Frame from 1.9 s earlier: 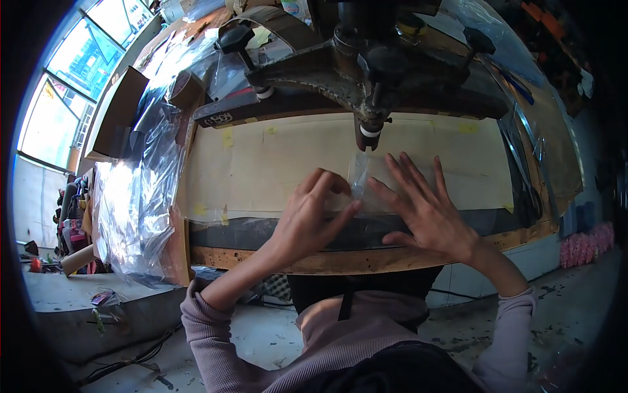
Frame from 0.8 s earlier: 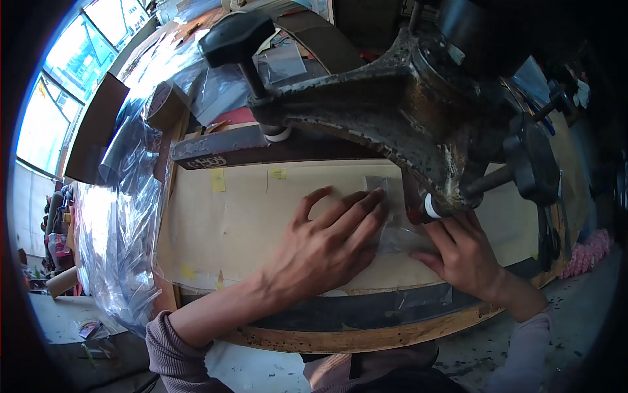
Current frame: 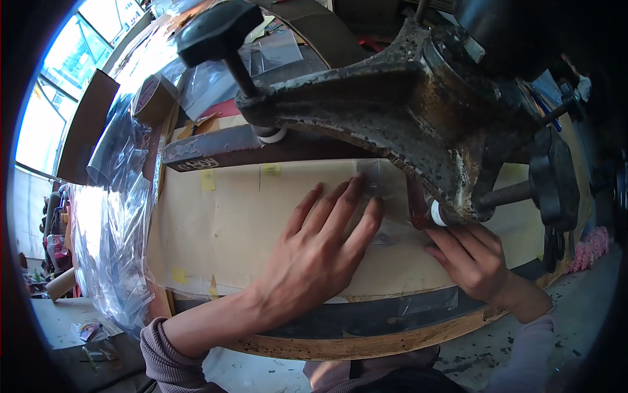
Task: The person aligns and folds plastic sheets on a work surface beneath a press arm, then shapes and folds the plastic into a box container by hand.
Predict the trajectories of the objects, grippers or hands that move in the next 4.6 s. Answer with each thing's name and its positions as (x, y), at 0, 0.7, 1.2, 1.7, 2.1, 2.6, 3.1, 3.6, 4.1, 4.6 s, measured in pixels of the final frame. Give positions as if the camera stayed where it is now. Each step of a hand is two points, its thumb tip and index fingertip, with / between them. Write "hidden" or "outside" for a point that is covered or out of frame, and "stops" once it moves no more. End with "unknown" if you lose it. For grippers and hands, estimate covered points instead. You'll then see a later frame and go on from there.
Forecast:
clear plastic sleeve: (400, 206) (399, 208) (398, 208) (394, 220) (395, 228) (394, 232) (376, 241) (367, 240) (367, 241) (374, 236)
left hand: (351, 237)/(373, 197) (348, 239)/(363, 203) (348, 238)/(360, 207) (351, 237)/(358, 205) (349, 240)/(360, 202) (348, 241)/(361, 201) (342, 248)/(361, 200) stops
right hand: (436, 251)/(433, 227) (436, 248)/(431, 226) (435, 248)/(429, 227) (435, 252)/(433, 225) (440, 246)/(461, 194) (443, 243)/(462, 189) (445, 237)/(460, 188) stops

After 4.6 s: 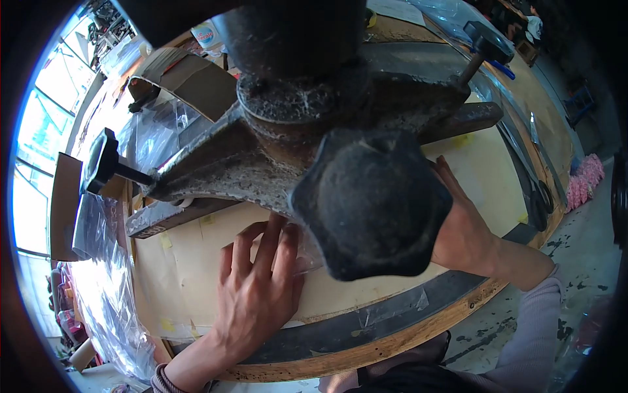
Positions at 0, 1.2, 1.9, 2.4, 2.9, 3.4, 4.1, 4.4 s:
clear plastic sleeve: (310, 257) (349, 231) (356, 223) stops
left hand: (288, 273)/(287, 230) (310, 287)/(277, 259) (340, 342)/(336, 307) stops
right hand: (392, 238)/(388, 184) (404, 241)/(402, 222) (400, 252)/(396, 240) (399, 253)/(397, 239) (400, 253)/(396, 240) (400, 252)/(396, 240) (396, 259)/(395, 244) (392, 256)/(390, 242)

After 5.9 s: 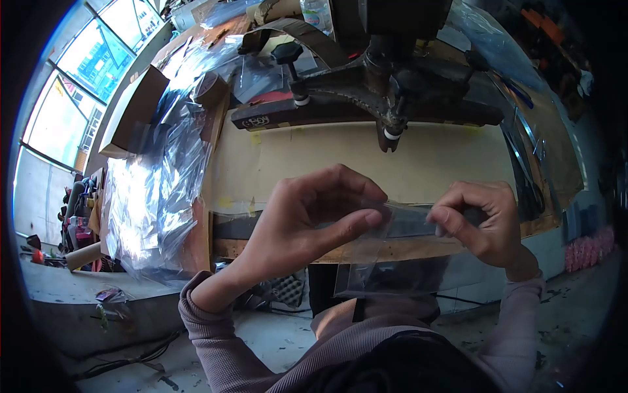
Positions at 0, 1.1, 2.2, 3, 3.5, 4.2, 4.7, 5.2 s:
clear plastic sleeve: (397, 246) (372, 202) (345, 206) (321, 154) (346, 168) (377, 159) (317, 177) (307, 213)
left hand: (377, 219)/(373, 196) (423, 249)/(445, 176) (386, 279)/(310, 235) (413, 267)/(321, 191) (389, 258)/(374, 244) (378, 253)/(381, 237) (380, 270)/(385, 262) (380, 283)/(386, 270)
right hand: (434, 213)/(432, 215) (460, 190)/(453, 186) (392, 273)/(378, 220) (356, 230)/(341, 183) (365, 213)/(350, 184) (383, 200)/(377, 162) (365, 229)/(330, 181) (374, 247)/(310, 197)

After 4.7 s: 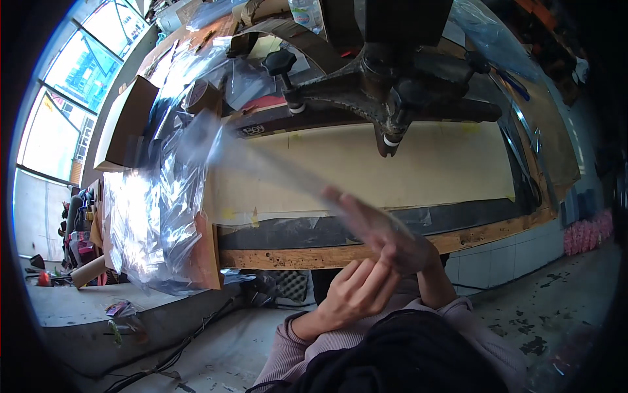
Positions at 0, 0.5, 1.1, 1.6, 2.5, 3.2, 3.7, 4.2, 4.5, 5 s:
clear plastic sleeve: (319, 192) (312, 229) (355, 194) (372, 186) (360, 217) (397, 193) (458, 195) (492, 195) (499, 200) (486, 198)
left hand: (383, 275)/(387, 268) (383, 287)/(389, 275) (400, 284)/(410, 275) (402, 281)/(404, 269) (341, 223)/(323, 149) (441, 281)/(419, 228) (430, 293)/(427, 283) (442, 277)/(447, 270) (443, 281)/(451, 272) (439, 283)/(446, 273)
right hand: (369, 245)/(333, 200) (378, 265)/(315, 218) (392, 241)/(361, 196) (376, 216)/(365, 172) (358, 256)/(360, 224) (396, 212)/(384, 162) (467, 229)/(466, 159) (506, 181)/(507, 144) (521, 184)/(517, 141) (497, 175)/(498, 148)

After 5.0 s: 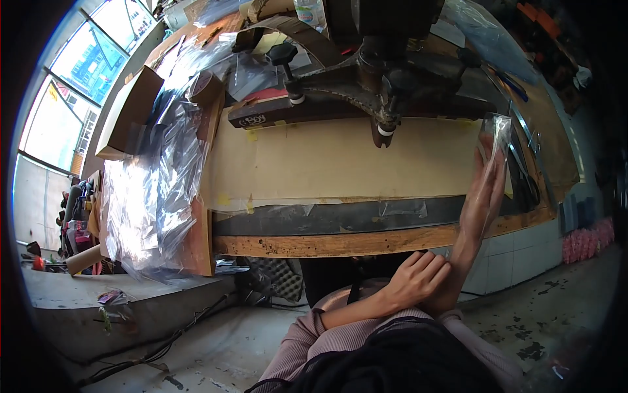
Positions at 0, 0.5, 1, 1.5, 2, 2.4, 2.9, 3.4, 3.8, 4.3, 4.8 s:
clear plastic sleeve: (483, 189) (465, 197) (385, 231) (378, 237) (377, 236) (379, 235) (394, 243) stops
left hand: (435, 278)/(443, 267) (429, 298)/(432, 264) (368, 247)/(365, 169) (364, 264)/(358, 185) (355, 267)/(360, 188) (379, 267)/(360, 185) (397, 280)/(359, 197) (398, 276)/(358, 204) (401, 266)/(382, 241) (406, 271)/(389, 253) (397, 272)/(393, 256)
right hand: (493, 163)/(494, 140) (449, 184)/(467, 149) (367, 237)/(375, 211) (360, 240)/(368, 215) (359, 246)/(367, 219) (364, 252)/(374, 217) (372, 258)/(380, 215) (377, 261)/(378, 214) (382, 246)/(382, 205) (374, 253)/(383, 205) (365, 264)/(382, 207)

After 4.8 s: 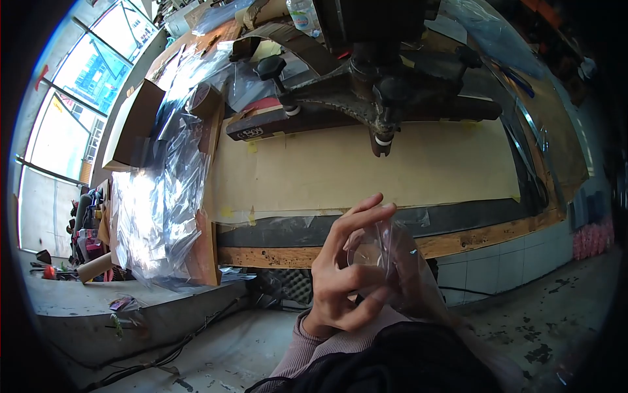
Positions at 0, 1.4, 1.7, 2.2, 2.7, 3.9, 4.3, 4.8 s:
clear plastic sleeve: (390, 257) (386, 251) (381, 251) (381, 253) (407, 256) (382, 239) (370, 243) (366, 250)
left hand: (388, 292)/(385, 276) (391, 282)/(359, 252) (397, 286)/(348, 230) (398, 274)/(355, 225) (431, 281)/(386, 248) (394, 267)/(349, 215) (367, 270)/(333, 220) (349, 305)/(330, 250)
right hand: (362, 279)/(376, 225) (362, 270)/(358, 237) (359, 267)/(356, 237) (355, 265)/(353, 236) (357, 267)/(356, 236) (367, 260)/(375, 222) (356, 262)/(357, 227) (353, 265)/(361, 238)

